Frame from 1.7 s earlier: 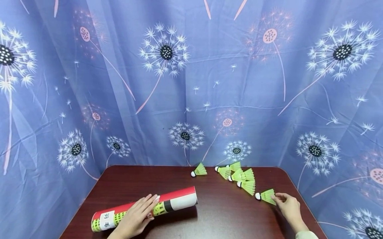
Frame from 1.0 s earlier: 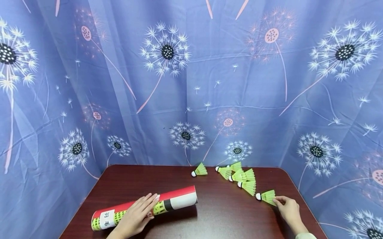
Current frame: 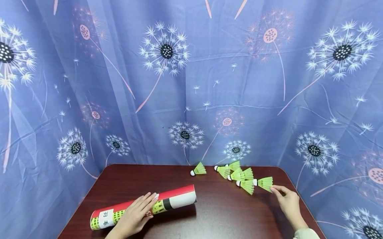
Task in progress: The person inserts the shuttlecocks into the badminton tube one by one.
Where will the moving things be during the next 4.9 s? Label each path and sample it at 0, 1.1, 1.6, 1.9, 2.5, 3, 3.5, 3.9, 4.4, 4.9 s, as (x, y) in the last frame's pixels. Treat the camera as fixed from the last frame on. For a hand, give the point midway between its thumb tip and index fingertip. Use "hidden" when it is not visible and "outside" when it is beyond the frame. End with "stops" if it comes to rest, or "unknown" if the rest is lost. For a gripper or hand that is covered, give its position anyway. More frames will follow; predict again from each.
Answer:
yellow-green shuttlecock: (264, 183) (227, 184) (211, 187) (206, 190) (202, 193) (201, 194) (199, 195) hidden hidden hidden
right hand: (274, 188) (236, 188) (221, 191) (214, 194) (208, 198) (205, 199) (202, 199) (201, 199) (200, 197) (212, 179)

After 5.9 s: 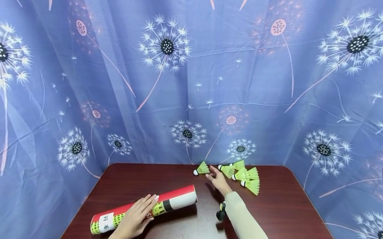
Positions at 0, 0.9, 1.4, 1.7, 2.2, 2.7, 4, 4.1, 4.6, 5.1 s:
yellow-green shuttlecock: (202, 169) (201, 175) (203, 176) (203, 177) (205, 177) (206, 178) (210, 184) (210, 184) (203, 188) (200, 189)
right hand: (210, 171) (208, 177) (210, 178) (210, 178) (213, 179) (215, 180) (221, 187) (221, 187) (214, 190) (208, 193)

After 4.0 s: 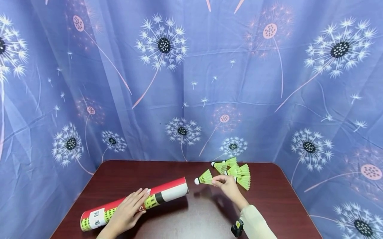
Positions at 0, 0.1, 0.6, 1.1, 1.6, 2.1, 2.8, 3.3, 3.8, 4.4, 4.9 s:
yellow-green shuttlecock: (204, 179) (204, 179) (197, 182) (194, 183) (193, 184) (192, 185) (191, 186) hidden hidden hidden hidden
right hand: (214, 182) (214, 182) (208, 185) (202, 188) (200, 188) (197, 189) (195, 191) (216, 184) (251, 180) (251, 184) (250, 185)

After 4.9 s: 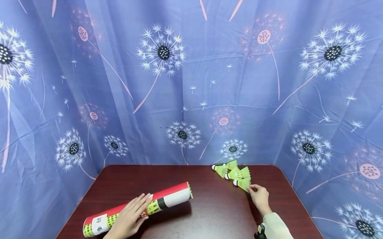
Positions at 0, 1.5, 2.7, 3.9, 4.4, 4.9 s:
yellow-green shuttlecock: (243, 184) (213, 183) (196, 188) (193, 190) hidden hidden
yellow-green shuttlecock: (233, 175) (219, 192) (219, 185) stops
right hand: (250, 187) (223, 187) (202, 193) (195, 195) (209, 190) (219, 187)

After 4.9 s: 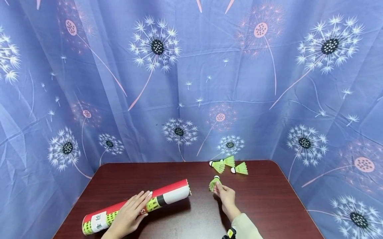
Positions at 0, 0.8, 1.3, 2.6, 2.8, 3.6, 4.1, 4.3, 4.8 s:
yellow-green shuttlecock: (215, 184) (218, 184) (217, 180) (204, 182) (200, 184) (194, 187) (192, 187) stops
right hand: (217, 183) (222, 185) (220, 184) (213, 184) (209, 186) (199, 189) (196, 190) (195, 190) (193, 191)

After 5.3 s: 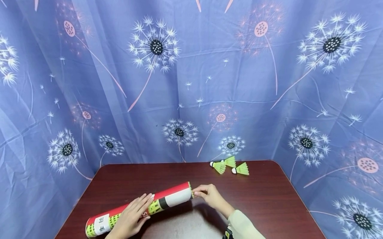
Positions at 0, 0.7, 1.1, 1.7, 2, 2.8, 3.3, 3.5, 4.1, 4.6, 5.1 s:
yellow-green shuttlecock: (218, 167) (218, 167) (218, 166) (217, 166) (218, 166) (219, 172) (211, 175) (205, 177) (194, 186) (193, 188) (190, 190)
right hand: (195, 193) (218, 174) (223, 170) (221, 169) (222, 171) (227, 174) (221, 178) (215, 180) (202, 189) (199, 192) (195, 194)

